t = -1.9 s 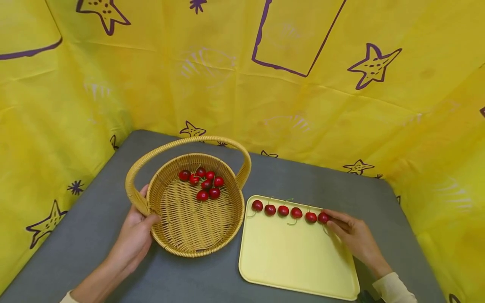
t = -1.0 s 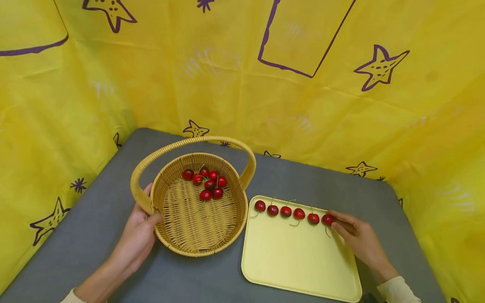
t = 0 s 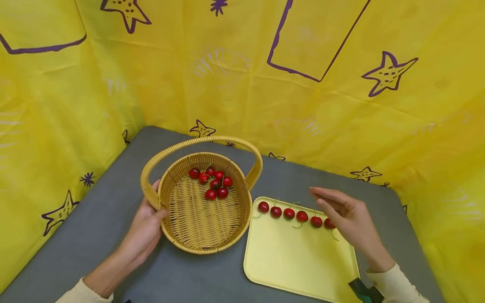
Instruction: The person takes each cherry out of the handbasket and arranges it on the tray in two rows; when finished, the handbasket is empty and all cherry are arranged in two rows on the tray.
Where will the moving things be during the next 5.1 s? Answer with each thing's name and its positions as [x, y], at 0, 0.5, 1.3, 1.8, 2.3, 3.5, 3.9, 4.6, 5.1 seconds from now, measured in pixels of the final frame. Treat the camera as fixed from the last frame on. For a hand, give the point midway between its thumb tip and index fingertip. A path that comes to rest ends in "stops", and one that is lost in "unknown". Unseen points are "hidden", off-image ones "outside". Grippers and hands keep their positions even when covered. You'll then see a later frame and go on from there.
red cherry: [204, 178] [204, 178] hidden hidden [192, 180] [185, 177] [256, 196] [347, 223] [341, 224]
right hand: [314, 199] [223, 169] [188, 169] [185, 173] [186, 178] [184, 177] [257, 194] [348, 223] [342, 223]

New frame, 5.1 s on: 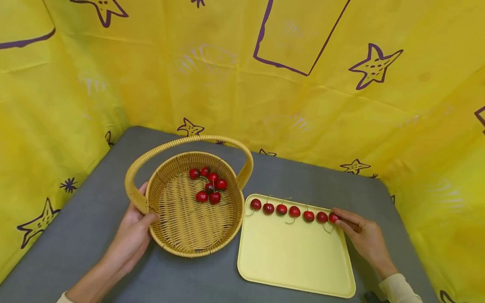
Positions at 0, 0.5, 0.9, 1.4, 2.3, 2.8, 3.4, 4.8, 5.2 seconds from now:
red cherry: [202, 197] [202, 197] [202, 197] [202, 197] [202, 197] [200, 198] [201, 200] [238, 204] [261, 215]
right hand: [334, 217] [333, 220] [339, 214] [300, 197] [191, 175] [196, 196] [193, 202] [234, 206] [257, 217]

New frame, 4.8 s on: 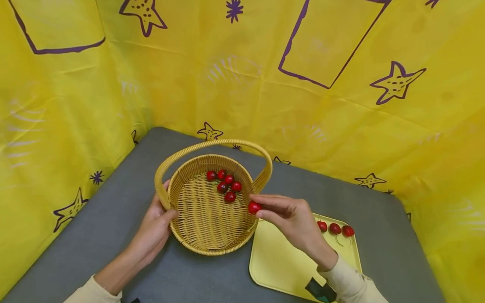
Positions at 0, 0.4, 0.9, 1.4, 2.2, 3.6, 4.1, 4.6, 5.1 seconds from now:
yellow wicker handbasket: [212, 205] [212, 205] [212, 205] [212, 205] [212, 205] [210, 200] [203, 195] [209, 196] [210, 196]
red cherry: [254, 207] [275, 220] [268, 226] [270, 227] hidden hidden hidden hidden hidden
red cherry: [230, 197] [230, 197] [230, 197] [230, 197] [230, 197] [226, 194] [222, 186] [222, 192] [214, 191]
right hand: [252, 208] [272, 222] [263, 228] [266, 228] [232, 198] [225, 190] [218, 182] [217, 192] [210, 192]

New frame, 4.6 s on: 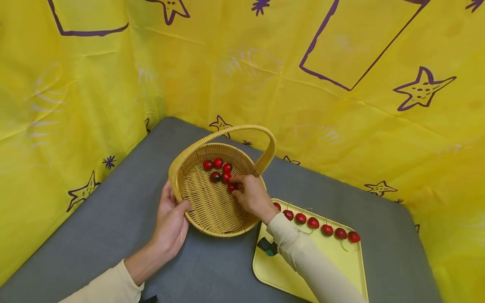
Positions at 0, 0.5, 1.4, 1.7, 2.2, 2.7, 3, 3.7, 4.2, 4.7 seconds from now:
red cherry: [233, 187] [225, 185] [292, 223] [292, 229] [290, 231] stops
dark red cherry: [215, 177] [215, 177] [215, 177] [215, 177] [215, 177] [215, 177] [215, 177] [215, 177] [215, 177] [210, 194]
right hand: [228, 187] [221, 187] [289, 226] [289, 233] [288, 234] [289, 235] [289, 229] [220, 181] [212, 180] [207, 194]

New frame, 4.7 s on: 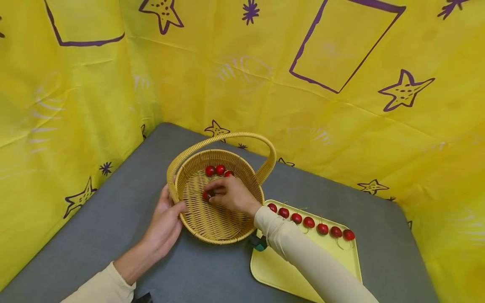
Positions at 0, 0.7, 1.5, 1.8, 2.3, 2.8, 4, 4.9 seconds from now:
dark red cherry: [207, 195] [236, 205] [301, 230] [303, 239] [300, 240] stops
dark red cherry: [232, 186] [232, 186] [232, 186] [232, 186] [232, 186] [232, 186] [221, 191] [215, 196]
right hand: [203, 196] [233, 207] [299, 234] [301, 243] [297, 244] [298, 235] [219, 191] [204, 197]

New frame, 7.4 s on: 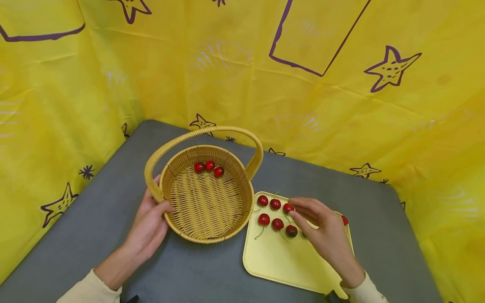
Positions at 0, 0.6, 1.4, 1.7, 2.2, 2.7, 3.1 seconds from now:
red cherry: [218, 172] [217, 173] [195, 186] [198, 184] [196, 189] [192, 201] [189, 208]
right hand: [287, 210] [215, 163] [198, 181] [197, 181] [191, 189] [188, 199] [181, 207]

